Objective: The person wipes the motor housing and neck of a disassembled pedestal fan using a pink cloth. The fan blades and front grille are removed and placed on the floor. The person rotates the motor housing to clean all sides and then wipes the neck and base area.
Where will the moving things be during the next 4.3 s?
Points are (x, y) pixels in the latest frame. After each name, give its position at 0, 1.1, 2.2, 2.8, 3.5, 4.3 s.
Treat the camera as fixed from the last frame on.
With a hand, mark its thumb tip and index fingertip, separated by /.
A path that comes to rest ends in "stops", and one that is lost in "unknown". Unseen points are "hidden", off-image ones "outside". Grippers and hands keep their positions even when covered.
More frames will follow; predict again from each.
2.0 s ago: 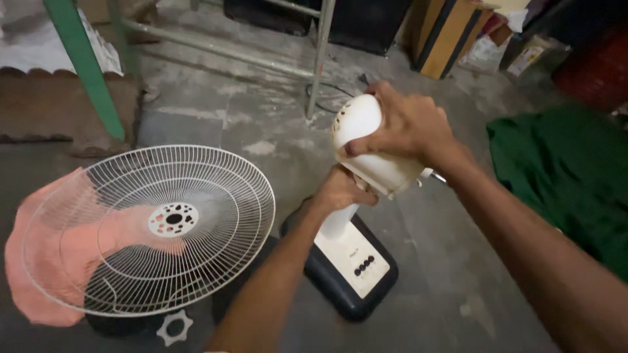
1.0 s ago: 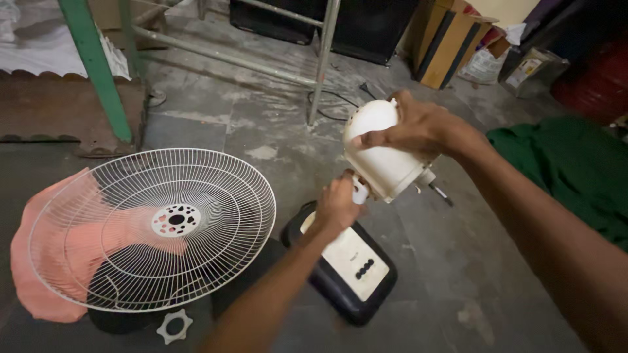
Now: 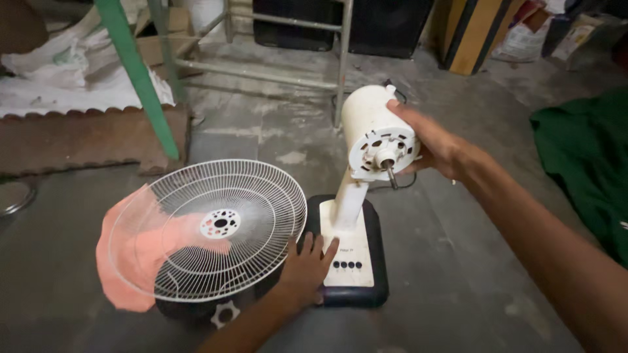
white fan body with black base: (352, 194) (337, 189) stops
pink cloth: (142, 245) (123, 212) (18, 155) (111, 129) (208, 69) (208, 28)
white wire fan grille: (214, 228) (214, 228) (197, 209) (214, 217) (225, 210) (225, 210)
black three-blade fan propeller: (224, 270) (224, 270) (224, 270) (207, 282) (230, 230) (231, 195)
left hand: (318, 303)/(333, 241) (155, 183)/(160, 177) (61, 223)/(93, 237) (174, 5)/outside (211, 211)/(140, 122) (290, 107)/(299, 79)
right hand: (398, 102)/(386, 122) (410, 66)/(417, 35) (303, 101)/(285, 68) (174, 104)/(177, 91) (265, 26)/(256, 21) (244, 50)/outside

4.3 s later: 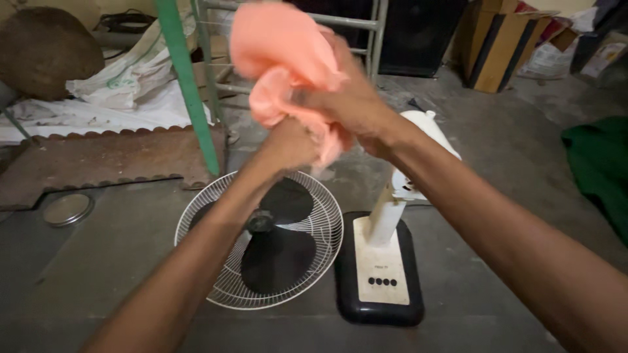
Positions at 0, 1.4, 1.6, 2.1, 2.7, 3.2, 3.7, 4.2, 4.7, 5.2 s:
white fan body with black base: (390, 208) (412, 210) (408, 218) (396, 219) (416, 225) (414, 222) (421, 224) (432, 225) (420, 222) (427, 222)
pink cloth: (289, 74) (432, 118) (422, 127) (411, 127) (440, 142) (451, 134) (518, 93) (494, 105) (455, 130) (442, 134)
left hand: (331, 130)/(339, 105) (471, 161)/(505, 92) (482, 181)/(482, 113) (424, 237)/(372, 206) (423, 235)/(419, 195) (421, 237)/(422, 207) (441, 216)/(419, 142) (442, 157)/(424, 127) (461, 202)/(428, 140) (449, 201)/(435, 173)
right hand: (301, 84)/(309, 32) (461, 104)/(447, 111) (445, 113)/(438, 116) (429, 125)/(434, 122) (449, 144)/(444, 128) (462, 142)/(467, 138) (532, 100)/(522, 95) (529, 104)/(520, 98) (462, 153)/(460, 147) (467, 152)/(464, 136)

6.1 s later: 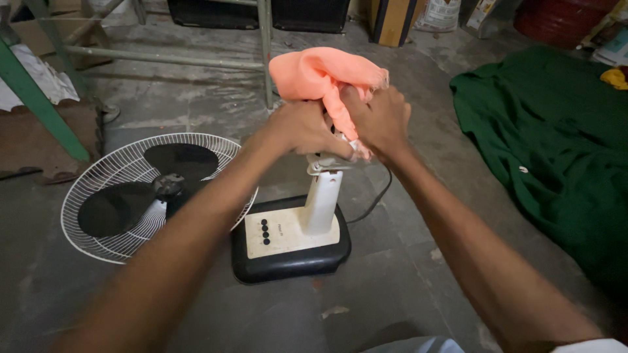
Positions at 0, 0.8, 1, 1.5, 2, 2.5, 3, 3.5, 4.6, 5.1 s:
white fan body with black base: (326, 186) (328, 191) (324, 191) (322, 190) (326, 181) (296, 173) (291, 164) stops
pink cloth: (329, 80) (329, 82) (320, 89) (322, 77) (327, 75) (303, 22) (319, 5) (332, 61) (313, 46) (310, 45)
left hand: (350, 158)/(340, 133) (349, 159)/(345, 133) (351, 157)/(342, 139) (357, 153)/(316, 95) (330, 212)/(323, 158) (315, 156)/(295, 153) (248, 85)/(232, 59) (289, 30)/(281, 53) (303, 50)/(285, 65) (298, 58)/(275, 66)
right hand: (346, 89)/(355, 97) (342, 87)/(355, 106) (333, 97)/(338, 88) (340, 85)/(353, 94) (344, 82)/(343, 73) (322, 37)/(321, 31) (329, 0)/outside (327, 69)/(323, 63) (317, 52)/(332, 69) (318, 54)/(335, 65)

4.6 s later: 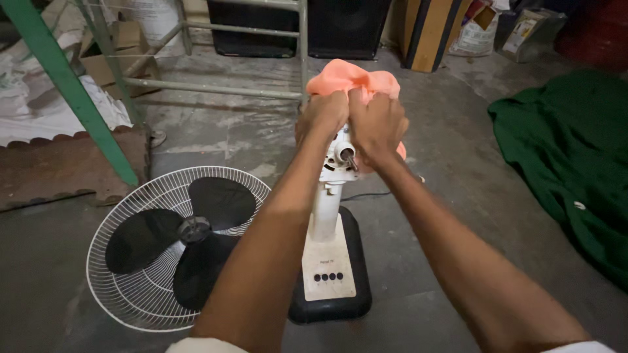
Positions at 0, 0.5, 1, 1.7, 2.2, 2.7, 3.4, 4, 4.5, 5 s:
pink cloth: (353, 84) (350, 84) (345, 90) (345, 92) (351, 80) (354, 79) (353, 86) (349, 85) (356, 81) (366, 132)
left hand: (344, 89)/(324, 101) (339, 96)/(314, 102) (331, 89)/(313, 100) (335, 101)/(333, 104) stops
right hand: (358, 91)/(370, 106) (358, 92)/(372, 102) (322, 87)/(317, 95) (322, 95)/(325, 97) (347, 84)/(367, 85) (346, 85)/(366, 86) (339, 94)/(357, 92) (336, 94)/(348, 89) (343, 87)/(366, 87) (332, 96)/(341, 97)

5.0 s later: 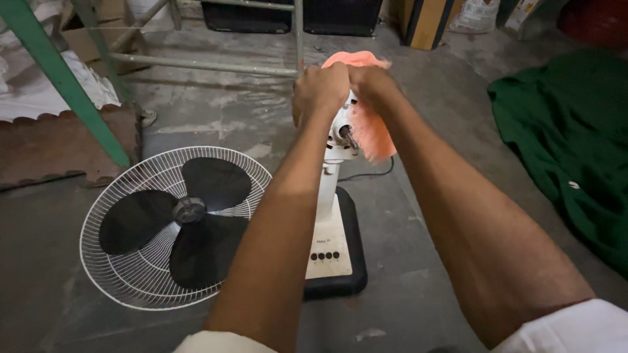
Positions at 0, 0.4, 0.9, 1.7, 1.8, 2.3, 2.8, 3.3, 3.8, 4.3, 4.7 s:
pink cloth: (365, 108) (352, 51) (363, 57) (373, 80) (368, 72) (383, 74) (392, 91) (363, 142) (367, 131) (362, 144) (364, 146)
left hand: (333, 69)/(323, 79) (336, 67)/(324, 62) (330, 67)/(319, 75) (339, 68)/(319, 74) (338, 50)/(319, 73) (340, 63)/(321, 75) (335, 68)/(320, 75) (333, 68)/(317, 77) (336, 66)/(321, 75) stops
right hand: (330, 69)/(339, 71) (341, 67)/(361, 64) (342, 67)/(368, 63) (370, 81)/(355, 80) (365, 83)/(360, 77) (382, 91)/(369, 88) (374, 120)/(368, 114) (376, 127)/(376, 120) (372, 122)/(354, 118) (365, 133)/(342, 132) (384, 135)/(358, 129)

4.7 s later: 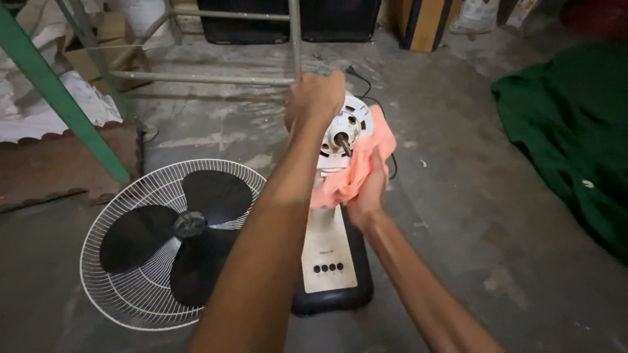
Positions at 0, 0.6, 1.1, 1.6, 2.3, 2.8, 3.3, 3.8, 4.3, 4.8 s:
pink cloth: (361, 159) (340, 87) (341, 88) (349, 104) (365, 139) (358, 150) (348, 130) (352, 141) (346, 110) (345, 111)
left hand: (331, 80)/(317, 90) (327, 80)/(316, 88) (328, 88)/(329, 95) (323, 84)/(319, 93) (324, 77)/(315, 88) (325, 79)/(314, 87) (324, 83)/(320, 89) (324, 80)/(320, 86) (322, 81)/(319, 93) (321, 76)/(317, 90)
right hand: (381, 147)/(355, 142) (357, 90)/(344, 100) (355, 90)/(348, 88) (357, 88)/(341, 95) (379, 138)/(362, 139) (370, 130)/(356, 140) (362, 97)/(353, 121) (361, 99)/(343, 115) (355, 89)/(348, 99) (348, 88)/(342, 93)

